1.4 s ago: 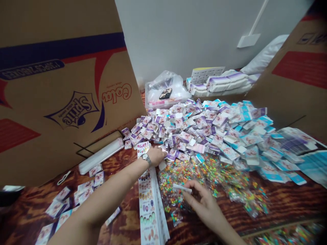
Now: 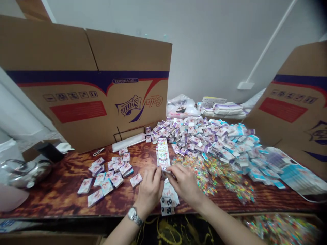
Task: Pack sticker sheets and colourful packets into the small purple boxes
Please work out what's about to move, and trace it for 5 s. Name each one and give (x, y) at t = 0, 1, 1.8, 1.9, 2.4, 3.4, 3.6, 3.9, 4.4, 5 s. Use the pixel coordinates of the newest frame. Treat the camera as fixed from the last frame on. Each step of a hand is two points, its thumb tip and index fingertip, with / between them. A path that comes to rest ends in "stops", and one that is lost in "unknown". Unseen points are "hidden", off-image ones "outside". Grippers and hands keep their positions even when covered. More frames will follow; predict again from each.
right hand: (169, 172)/(167, 174) (169, 176)/(169, 170) (167, 172)/(167, 171) (168, 172)/(167, 171) (170, 177)/(166, 175) (166, 172)/(165, 170) (168, 169)/(166, 167) (167, 169)/(164, 170) stops

